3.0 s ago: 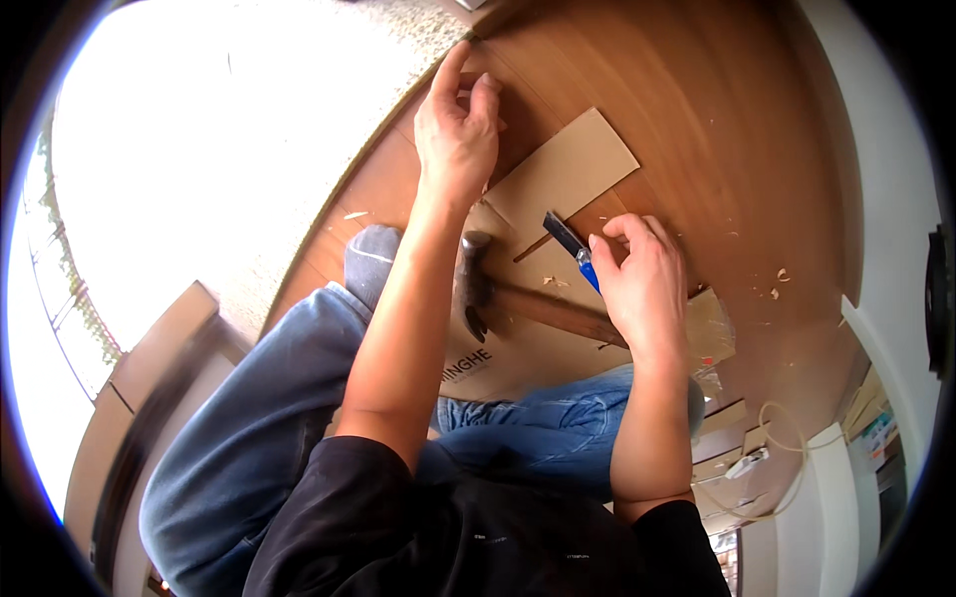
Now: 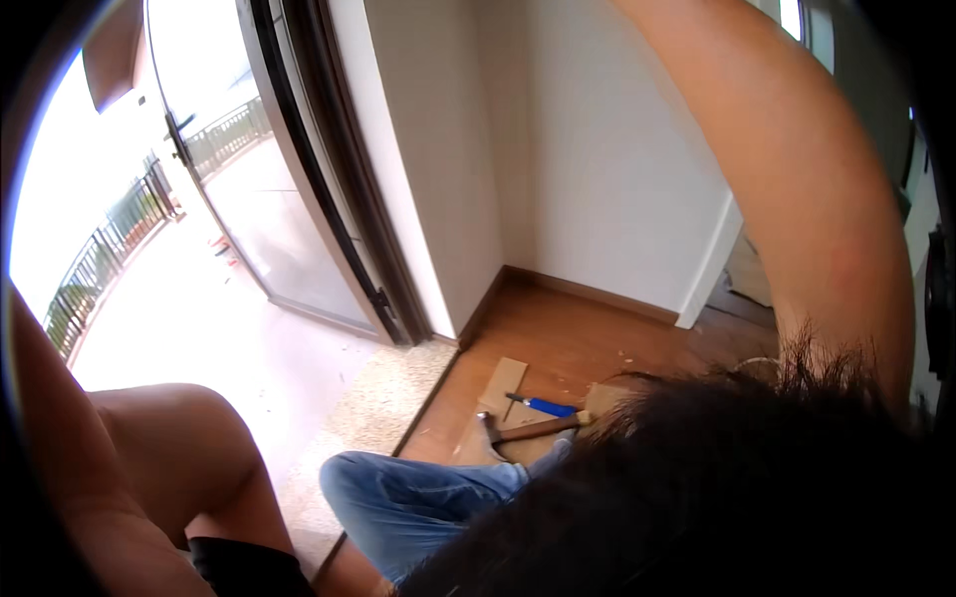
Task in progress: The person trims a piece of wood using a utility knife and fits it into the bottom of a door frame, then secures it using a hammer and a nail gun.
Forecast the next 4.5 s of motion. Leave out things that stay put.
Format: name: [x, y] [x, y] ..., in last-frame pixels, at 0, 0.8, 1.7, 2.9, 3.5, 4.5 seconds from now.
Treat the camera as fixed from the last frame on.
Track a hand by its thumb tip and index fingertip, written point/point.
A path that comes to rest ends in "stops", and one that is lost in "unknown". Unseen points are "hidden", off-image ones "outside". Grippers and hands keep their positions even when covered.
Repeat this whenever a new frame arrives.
blue utility knife: [547, 406] [552, 404] [489, 377] stops
left hand: [504, 556]/[614, 520] [303, 351]/[294, 330] [440, 394]/[444, 391] stops
right hand: outside [561, 413]/[564, 392] [486, 382]/[498, 373] [479, 383]/[488, 366] stops

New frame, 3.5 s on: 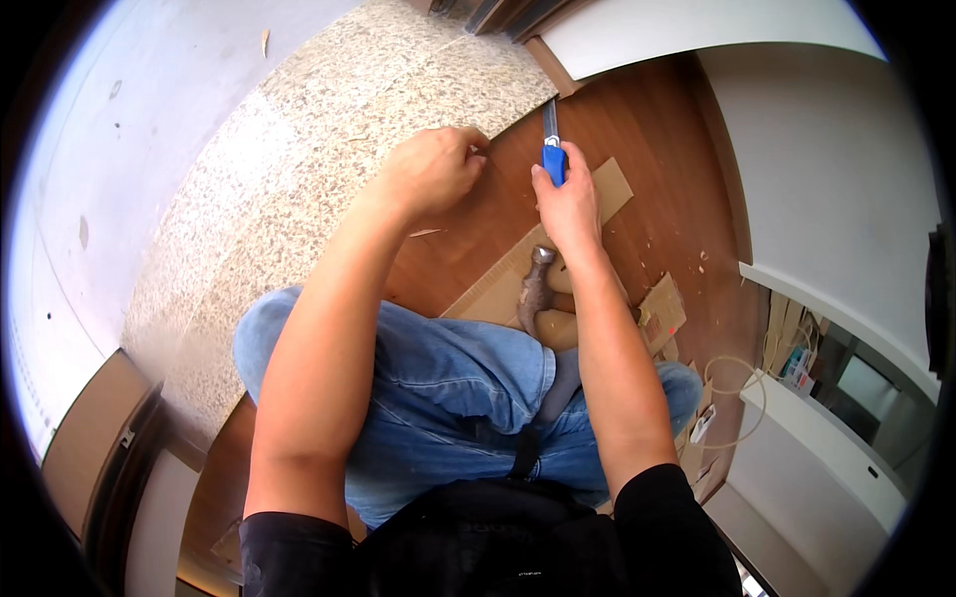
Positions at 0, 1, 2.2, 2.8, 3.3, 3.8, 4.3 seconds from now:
blue utility knife: [554, 160] [556, 173] [499, 149] [498, 146] [487, 174] [626, 292] [612, 279]
left hand: [477, 158]/[477, 147] [478, 152]/[480, 143] [486, 188]/[475, 165] [486, 177]/[472, 155] [495, 157]/[474, 143] [470, 162]/[480, 143] [526, 133]/[515, 90]
right hand: [539, 168]/[563, 146] [538, 185]/[564, 161] [509, 129]/[496, 128] [508, 124]/[501, 122] [508, 143]/[498, 141] [662, 287]/[661, 266] [679, 281]/[664, 256]

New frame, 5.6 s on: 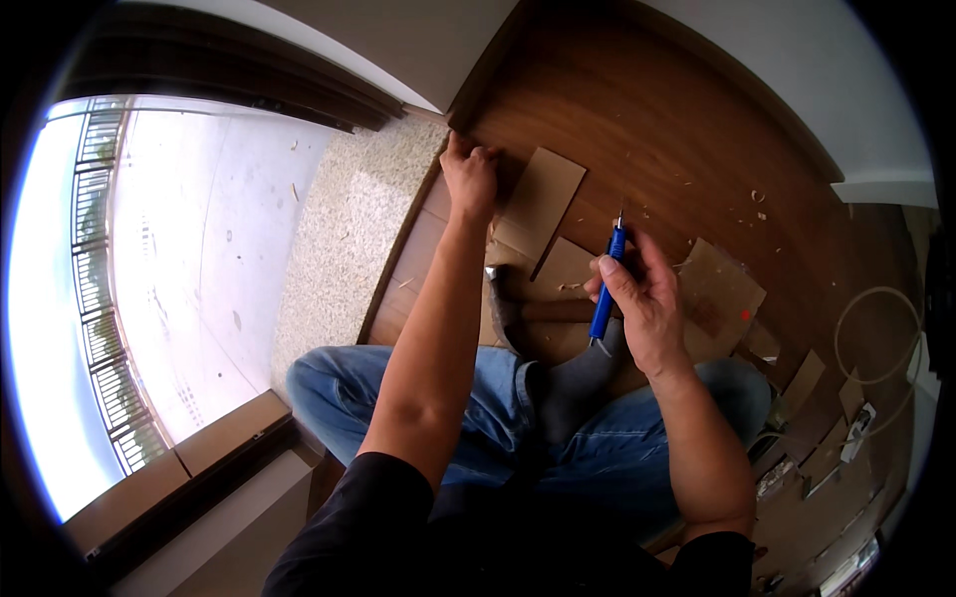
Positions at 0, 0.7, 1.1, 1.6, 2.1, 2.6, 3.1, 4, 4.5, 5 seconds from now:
blue utility knife: [608, 281] [609, 278] [603, 276] [602, 262] [563, 257] [524, 253] [484, 250] stops
left hand: [479, 152]/[468, 125] [461, 177]/[437, 155] [470, 156]/[442, 131] [368, 205]/[371, 170] [367, 203]/[375, 189] [368, 202]/[378, 188] [373, 208]/[379, 192] [375, 211]/[382, 195] stops
right hand: [605, 258]/[610, 230] [607, 250]/[613, 226] [611, 242]/[617, 219] [623, 254]/[637, 224] [541, 181]/[558, 168] [483, 129]/[498, 129] stops

